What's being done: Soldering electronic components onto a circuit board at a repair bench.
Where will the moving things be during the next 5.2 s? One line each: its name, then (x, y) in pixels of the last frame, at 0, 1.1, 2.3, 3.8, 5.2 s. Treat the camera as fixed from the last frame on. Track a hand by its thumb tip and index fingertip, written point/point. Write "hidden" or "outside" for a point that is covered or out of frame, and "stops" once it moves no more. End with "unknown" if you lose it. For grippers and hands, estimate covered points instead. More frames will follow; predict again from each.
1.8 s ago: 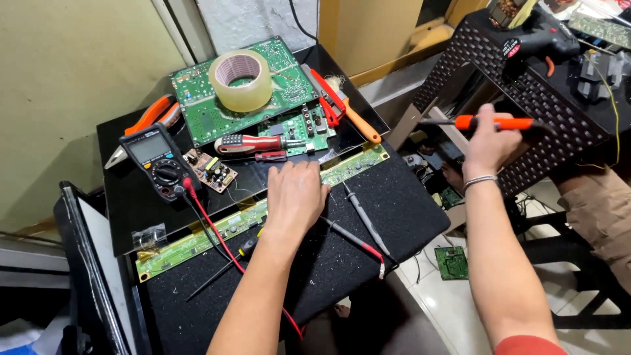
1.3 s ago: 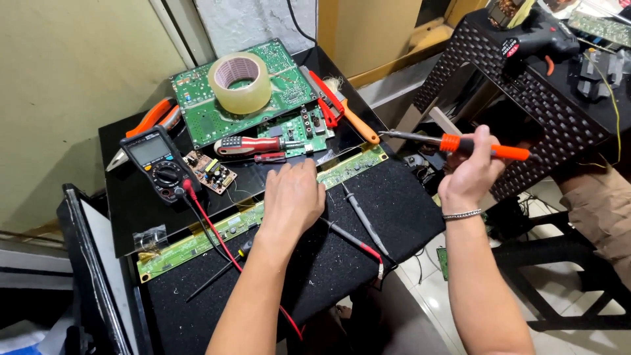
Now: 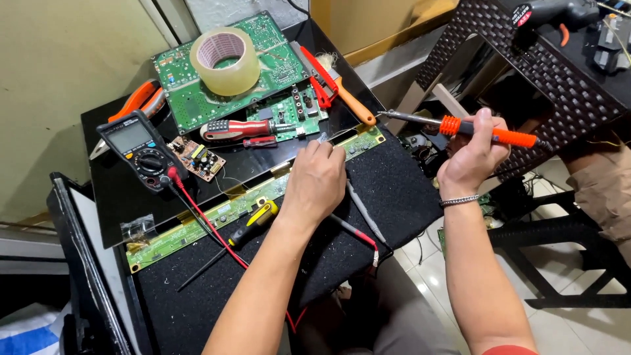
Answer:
orange-handled soldering iron: (456, 126) (456, 126) (461, 122) (466, 124) (472, 125)
blue solder wire spool: hidden hidden hidden (336, 177) (324, 170)
left hand: (340, 163)/(337, 165) (345, 161)/(341, 163) (363, 180)/(353, 161) (391, 192)/(365, 178) (371, 188)/(362, 171)

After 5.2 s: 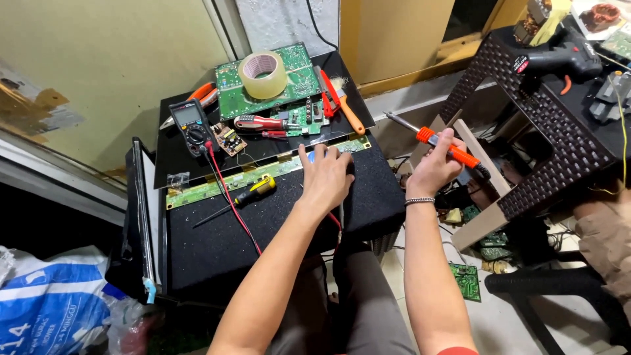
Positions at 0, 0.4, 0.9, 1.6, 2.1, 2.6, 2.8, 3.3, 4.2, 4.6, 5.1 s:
orange-handled soldering iron: (432, 138) (432, 138) (438, 141) (423, 142) (408, 146) (404, 145) (412, 148) (412, 149) (410, 148) (409, 148) (415, 149)
left hand: (351, 180)/(347, 165) (354, 159)/(353, 158) (405, 185)/(393, 176) (318, 168)/(322, 155) (321, 159)/(317, 152) stops
right hand: (453, 129)/(440, 136) (452, 129)/(439, 136) (459, 134)/(446, 138) (437, 128)/(432, 137) (419, 129)/(417, 138) (413, 130)/(412, 138) (425, 133)/(424, 140) (424, 132)/(421, 142) (422, 132)/(419, 141) (419, 131)/(416, 141) (428, 133)/(424, 142)

